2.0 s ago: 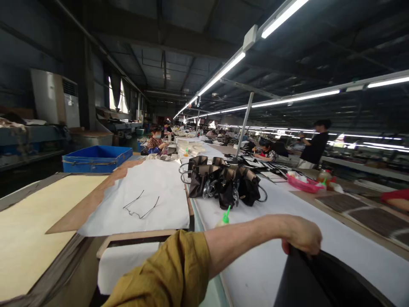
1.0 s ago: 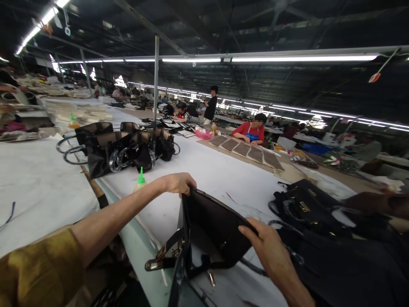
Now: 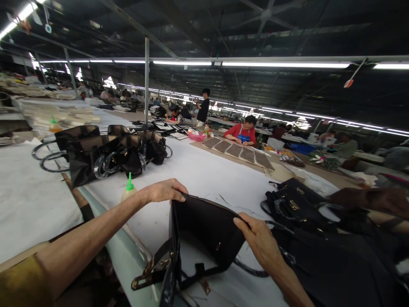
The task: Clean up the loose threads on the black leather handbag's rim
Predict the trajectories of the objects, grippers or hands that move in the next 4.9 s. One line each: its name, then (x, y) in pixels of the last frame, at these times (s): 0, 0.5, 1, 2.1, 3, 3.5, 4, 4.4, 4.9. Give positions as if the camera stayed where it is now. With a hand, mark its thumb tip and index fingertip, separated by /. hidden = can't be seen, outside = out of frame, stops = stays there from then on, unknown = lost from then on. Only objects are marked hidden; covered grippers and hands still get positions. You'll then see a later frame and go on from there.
left hand: (185, 201)/(188, 202) (186, 203)/(190, 204) (186, 202)/(190, 204) (186, 206)/(191, 203) (191, 193)/(188, 201) (192, 200)/(189, 201) (192, 198)/(188, 202) (191, 199)/(188, 202) (183, 195)/(185, 199)
right hand: (237, 218)/(242, 232) (223, 208)/(227, 215) (220, 207)/(224, 213) (201, 198)/(204, 207) (198, 194)/(208, 204) (199, 194)/(204, 204) (233, 213)/(238, 228) (239, 221)/(247, 237) (184, 196)/(181, 193)

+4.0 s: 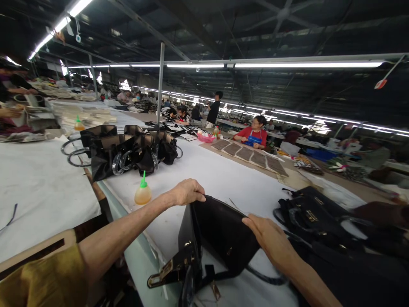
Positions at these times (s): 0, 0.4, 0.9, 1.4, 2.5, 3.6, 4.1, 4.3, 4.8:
black leather handbag: (214, 243) (216, 243) (209, 248) (201, 241) (219, 243) (218, 244) (218, 243) (218, 243) (219, 249)
left hand: (204, 200)/(201, 204) (204, 200)/(201, 204) (196, 196)/(198, 200) (191, 231)/(184, 195) (193, 211)/(198, 205) (196, 204)/(205, 204) (204, 203)/(205, 205) (211, 202)/(207, 205) (218, 203)/(214, 207)
right hand: (246, 219)/(252, 234) (253, 227)/(261, 246) (196, 198)/(193, 194) (217, 195)/(223, 197) (232, 210)/(235, 218) (227, 205)/(233, 213) (225, 202)/(232, 212) (224, 202)/(232, 212) (221, 203)/(225, 210)

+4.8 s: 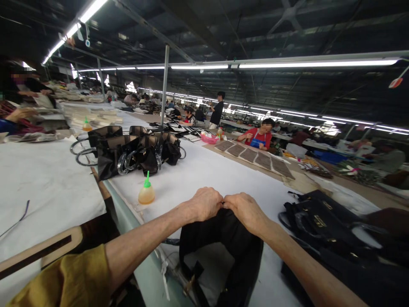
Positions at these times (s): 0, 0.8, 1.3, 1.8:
left hand: (221, 204)/(217, 209) (196, 213)/(195, 216) (200, 209)/(201, 215) (203, 212)/(199, 223)
right hand: (224, 205)/(228, 212) (224, 205)/(230, 214) (207, 207)/(215, 216) (241, 202)/(244, 215)

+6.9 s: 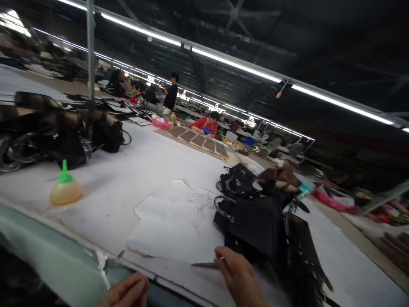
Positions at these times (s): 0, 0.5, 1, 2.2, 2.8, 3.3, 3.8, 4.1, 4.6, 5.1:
black leather handbag: (251, 224) (255, 224) (279, 186) (181, 181) (179, 209) (178, 212) (160, 200) (160, 200) (160, 200) (178, 227)
right hand: (218, 260)/(212, 257) (224, 205)/(222, 202) (304, 144)/(297, 144) (243, 178)/(238, 184) (221, 223)/(220, 223) (176, 232)/(170, 233) (152, 210)/(149, 212) (145, 205)/(136, 202) (186, 202)/(190, 202) (213, 223)/(220, 233)

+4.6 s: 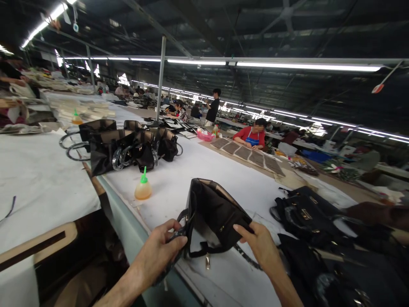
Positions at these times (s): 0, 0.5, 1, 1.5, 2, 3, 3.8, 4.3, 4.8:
black leather handbag: (216, 218) (235, 254) (234, 253) (239, 256) (238, 256) (237, 257) (243, 254) (242, 253) (245, 251)
left hand: (188, 236)/(181, 238) (184, 276)/(178, 272) (207, 240)/(203, 211) (221, 216)/(220, 208) (221, 223)/(220, 221) (238, 229)/(245, 220) (237, 228)/(246, 214) (240, 225)/(242, 220) (236, 224)/(241, 215)
right hand: (240, 225)/(243, 226) (278, 266)/(289, 284) (275, 270)/(273, 260) (277, 267)/(272, 259) (276, 266)/(271, 259) (278, 263)/(273, 259) (291, 260)/(292, 271) (292, 258)/(283, 258) (290, 250)/(280, 253)

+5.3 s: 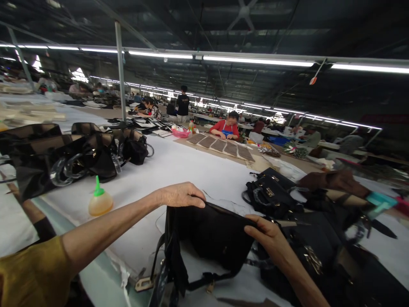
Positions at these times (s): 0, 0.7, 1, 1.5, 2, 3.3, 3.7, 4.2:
black leather handbag: (206, 243) (206, 248) (209, 247) (212, 248) (210, 247) (214, 246) stops
left hand: (203, 207)/(205, 207) (199, 215)/(200, 210) (203, 214)/(198, 216) (204, 206)/(200, 210) (205, 204)/(202, 209) (202, 204)/(201, 208) stops
right hand: (246, 226)/(241, 223) (247, 228)/(241, 224) (248, 227)/(242, 223) (247, 223)/(243, 221) (247, 222)/(241, 215) (246, 220)/(240, 216) (242, 219)/(238, 214) (237, 215)/(239, 224)

